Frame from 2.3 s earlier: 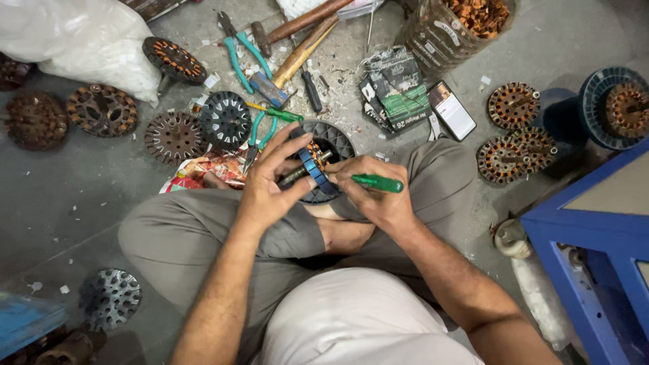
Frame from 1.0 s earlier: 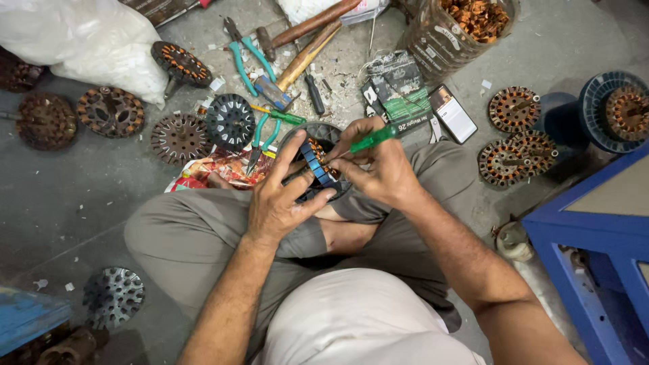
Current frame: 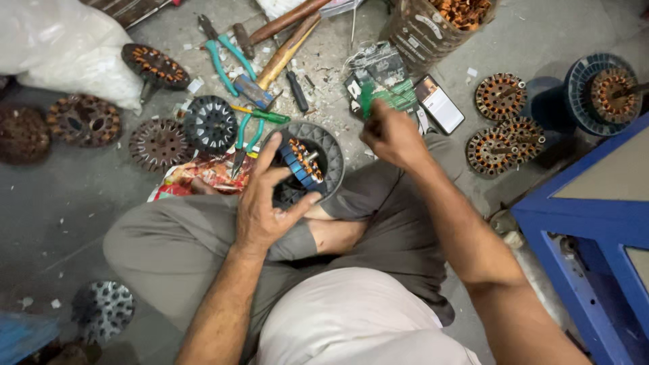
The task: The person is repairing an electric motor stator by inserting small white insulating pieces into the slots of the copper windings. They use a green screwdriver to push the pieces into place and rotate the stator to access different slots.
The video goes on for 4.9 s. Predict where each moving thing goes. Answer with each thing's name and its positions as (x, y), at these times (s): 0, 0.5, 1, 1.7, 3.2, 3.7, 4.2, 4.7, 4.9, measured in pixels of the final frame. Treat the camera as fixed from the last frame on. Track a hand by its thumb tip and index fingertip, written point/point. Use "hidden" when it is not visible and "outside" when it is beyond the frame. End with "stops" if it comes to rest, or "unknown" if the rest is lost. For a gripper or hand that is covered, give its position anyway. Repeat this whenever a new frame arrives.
green-handled screwdriver: (366, 103) (346, 139) stops
small white insulating piece: hidden hidden hidden hidden (338, 241) (335, 221) (336, 222) (333, 219) (326, 217)
left hand: (317, 195)/(285, 168) (323, 203)/(270, 137) (325, 206)/(274, 137) (286, 197)/(267, 169) (336, 243)/(329, 241) (329, 229)/(326, 216) (331, 230)/(326, 219) (328, 229)/(325, 215) (320, 222)/(319, 211)
right hand: (364, 134)/(371, 119) (373, 130)/(376, 133) (370, 133)/(371, 134) (367, 131)/(368, 126) (349, 240)/(342, 233) (347, 228)/(341, 214) (347, 225)/(343, 212) (342, 224)/(337, 212) (338, 222)/(333, 209)

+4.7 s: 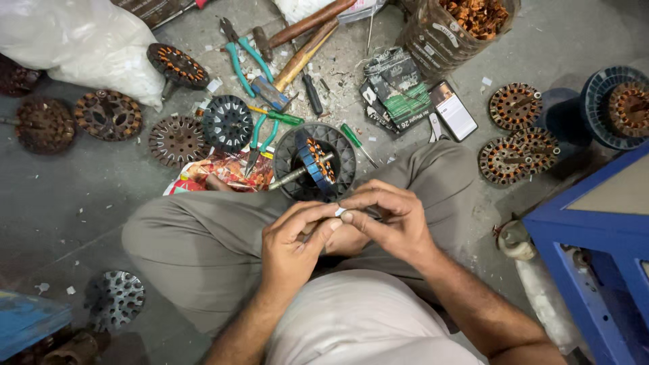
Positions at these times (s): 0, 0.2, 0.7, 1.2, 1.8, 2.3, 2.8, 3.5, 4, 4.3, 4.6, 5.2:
small white insulating piece: (340, 212) (333, 210) (331, 207) (324, 171) hidden hidden hidden hidden hidden hidden hidden hidden
left hand: (334, 222)/(332, 208) (327, 215)/(326, 204) (326, 210)/(323, 202) (302, 175)/(301, 134) (307, 170)/(302, 136) (306, 169)/(302, 136) (312, 179)/(303, 135) stops
right hand: (349, 218)/(344, 205) (344, 215)/(340, 203) (338, 211)/(337, 202) (334, 176)/(328, 165) (334, 180)/(325, 165) (333, 177)/(325, 162) (335, 173)/(327, 160) (333, 176)/(325, 163) (331, 176)/(324, 164) (331, 178)/(324, 165) (332, 178)/(322, 164) (330, 177)/(326, 168)

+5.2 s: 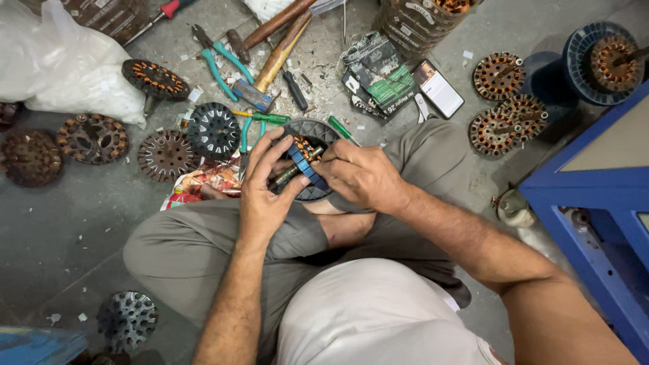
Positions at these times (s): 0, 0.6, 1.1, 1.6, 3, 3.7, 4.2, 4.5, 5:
blue stator with copper windings: (305, 159) (309, 159) (308, 162) (308, 161) (304, 162) (314, 164) (313, 168) (309, 169) (311, 173)
green-handled screwdriver: (345, 132) (345, 132) (345, 132) (345, 132) (345, 132) (350, 128) (382, 163) (366, 188) (358, 177)
left hand: (310, 178)/(291, 137) (307, 179)/(291, 135) (304, 180)/(288, 138) (306, 180)/(298, 173) (290, 186)/(286, 176) (337, 199)/(289, 134) (312, 190)/(299, 138) (312, 189)/(297, 142) (311, 195)/(300, 150)
right hand: (324, 175)/(318, 167) (327, 171)/(319, 163) (326, 169)/(321, 161) (329, 171)/(323, 165) (348, 133)/(351, 128) (356, 142)/(356, 128) (361, 175)/(372, 159) (341, 191)/(356, 177) (333, 183)/(345, 168)

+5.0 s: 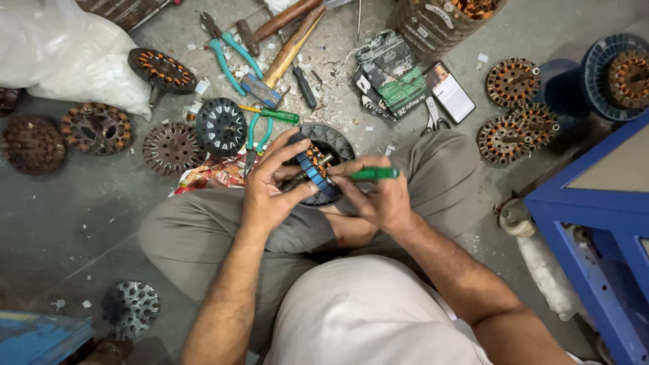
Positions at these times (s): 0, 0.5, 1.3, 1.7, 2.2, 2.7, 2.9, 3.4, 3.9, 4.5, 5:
blue stator with copper windings: (316, 168) (316, 167) (312, 168) (311, 167) (306, 165) (306, 166) (307, 164) (307, 164) (306, 161) (307, 170) (318, 161)
green-handled screwdriver: (364, 174) (384, 175) (365, 184) (366, 170) (342, 171) (348, 162) (342, 139) (337, 135) (382, 98) (358, 113) (358, 113)
left hand: (316, 190)/(306, 144) (314, 188)/(305, 141) (313, 187)/(303, 138) (329, 195)/(296, 129) (327, 197)/(301, 170) (326, 197)/(300, 175) (325, 197)/(302, 174) (325, 198)/(305, 171) (323, 191)/(297, 172) (282, 174)/(266, 163) (295, 168)/(283, 161)
right hand: (338, 179)/(351, 165) (348, 181)/(367, 170) (339, 182)/(349, 180) (336, 174)/(349, 164) (322, 174)/(327, 162) (323, 171)/(332, 156) (322, 161)/(331, 130) (320, 163)/(329, 133) (363, 127)/(373, 108) (375, 133)/(372, 128) (365, 127)/(371, 131)

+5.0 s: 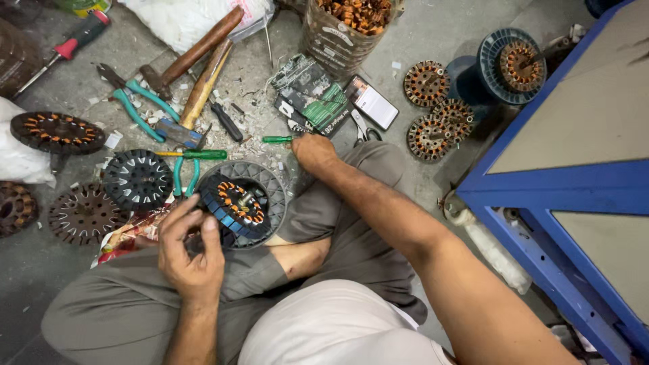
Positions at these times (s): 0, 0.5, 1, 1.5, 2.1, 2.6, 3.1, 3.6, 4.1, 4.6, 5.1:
small white insulating piece: hidden (274, 241) (276, 274) (264, 259) (259, 266) (248, 218) (240, 215) hidden hidden hidden hidden
left hand: (211, 217)/(196, 214) (270, 251)/(264, 241) (271, 277)/(262, 276) (260, 270)/(254, 256) (252, 276)/(244, 268) (217, 236)/(206, 218) (222, 222)/(207, 190) (222, 221)/(207, 190) (221, 222)/(206, 190) (222, 222)/(206, 190) (233, 229)/(208, 190)
right hand: (294, 148)/(301, 151) (288, 243)/(277, 228) (284, 270)/(283, 263) (279, 262)/(269, 252) (271, 265)/(265, 255) (261, 223)/(252, 212) (254, 219)/(239, 210) (251, 219)/(242, 210) (250, 214)/(238, 210) (248, 216)/(237, 209) (247, 220)/(233, 212)

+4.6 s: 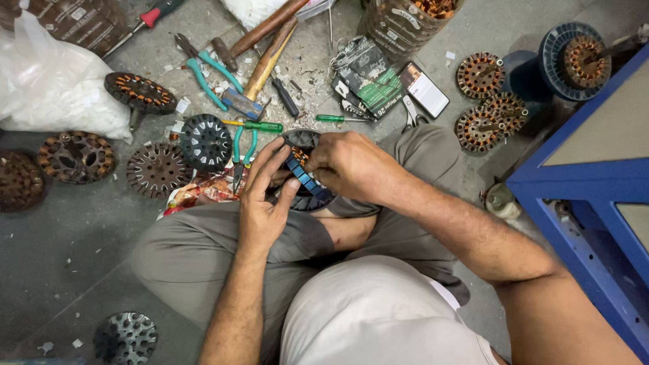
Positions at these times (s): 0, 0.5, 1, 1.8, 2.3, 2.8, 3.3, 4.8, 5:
blue stator with copper windings: (303, 171) (304, 172) (304, 173) (303, 167) (305, 168) (306, 172) (310, 168) (317, 168) (317, 168)
green-handled screwdriver: (339, 119) (339, 119) (339, 119) (339, 119) (339, 119) (339, 119) (339, 119) (390, 172) (378, 181)
left hand: (297, 179)/(287, 147) (305, 188)/(290, 147) (304, 187)/(288, 147) (301, 185)/(283, 161) (303, 187)/(297, 179) (303, 185)/(296, 178) (290, 179)/(286, 173) (318, 185)/(307, 144) (318, 187)/(308, 145)
right hand: (321, 177)/(312, 170) (322, 180)/(311, 170) (323, 183)/(312, 172) (321, 176)/(316, 168) (322, 179)/(318, 175) (317, 181)/(314, 168) (337, 142)/(335, 133) (359, 184)/(379, 164) (349, 188)/(370, 171)

